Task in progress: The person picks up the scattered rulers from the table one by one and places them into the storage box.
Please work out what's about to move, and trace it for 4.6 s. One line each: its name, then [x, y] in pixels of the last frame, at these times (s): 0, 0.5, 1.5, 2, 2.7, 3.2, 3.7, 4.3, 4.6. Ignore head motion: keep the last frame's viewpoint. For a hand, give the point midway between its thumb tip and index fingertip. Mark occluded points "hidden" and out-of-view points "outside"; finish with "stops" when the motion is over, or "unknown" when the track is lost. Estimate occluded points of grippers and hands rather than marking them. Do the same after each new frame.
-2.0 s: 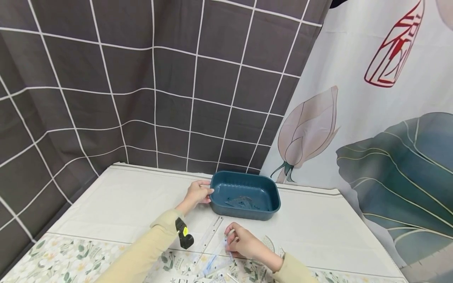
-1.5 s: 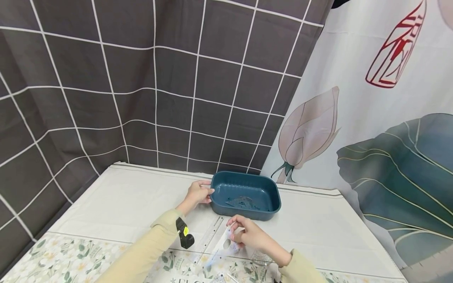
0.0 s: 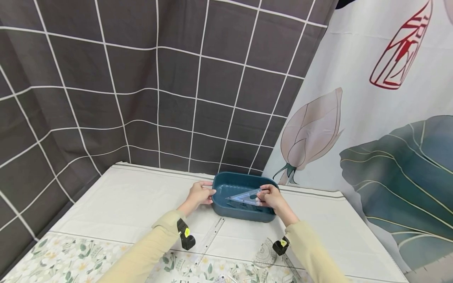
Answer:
right hand: [262, 193] [261, 201] [255, 194] [228, 203] [214, 225] [211, 237] [213, 240] [214, 241] [217, 241]

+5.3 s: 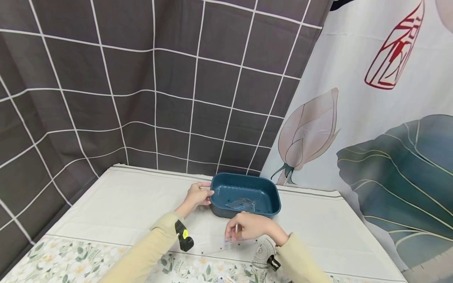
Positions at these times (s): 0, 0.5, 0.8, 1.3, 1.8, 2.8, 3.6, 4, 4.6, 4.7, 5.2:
clear straight ruler: [226, 244] [241, 223] [244, 209] [243, 197] [239, 205] stops
right hand: [235, 239] [246, 221] [250, 209] [250, 197] [246, 205] [248, 206] [249, 195] [250, 195] [243, 211] [242, 215] [231, 248]

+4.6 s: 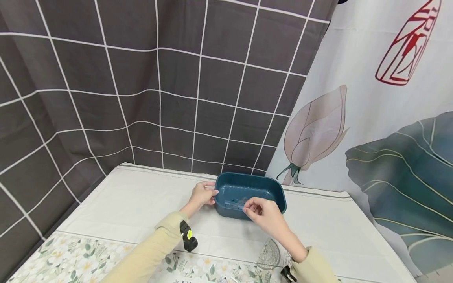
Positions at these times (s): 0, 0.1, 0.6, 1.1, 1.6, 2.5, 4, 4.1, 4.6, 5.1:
purple-tinted set square: [224, 279] [224, 279] [224, 279] [224, 279] [223, 279] [223, 280] [228, 246] [228, 241] [236, 219] [242, 200]
right hand: [247, 211] [245, 215] [235, 249] [226, 276] outside outside [234, 236] [235, 230] [243, 209] [251, 193]

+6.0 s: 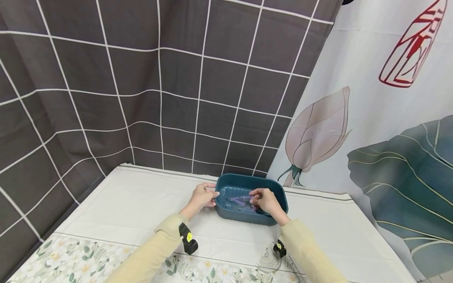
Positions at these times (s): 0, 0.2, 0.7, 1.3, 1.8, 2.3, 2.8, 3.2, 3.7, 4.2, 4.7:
right hand: [254, 200] [254, 202] [254, 205] [252, 201] [250, 203] [251, 208] [249, 229] [254, 255] [255, 276] outside outside

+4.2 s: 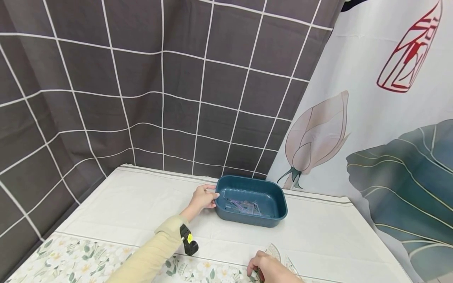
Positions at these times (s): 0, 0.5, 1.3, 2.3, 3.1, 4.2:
clear gray set square: [250, 278] [249, 278] [250, 278] [250, 245] [248, 204] [250, 206]
right hand: outside outside outside [254, 240] [252, 201] [254, 201]

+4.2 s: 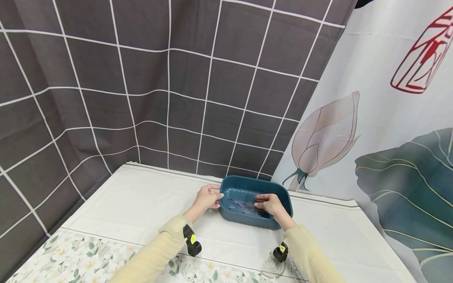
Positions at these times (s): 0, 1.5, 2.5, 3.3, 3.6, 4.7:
right hand: [259, 202] [260, 198] [267, 225] [273, 255] [274, 256] [277, 261]

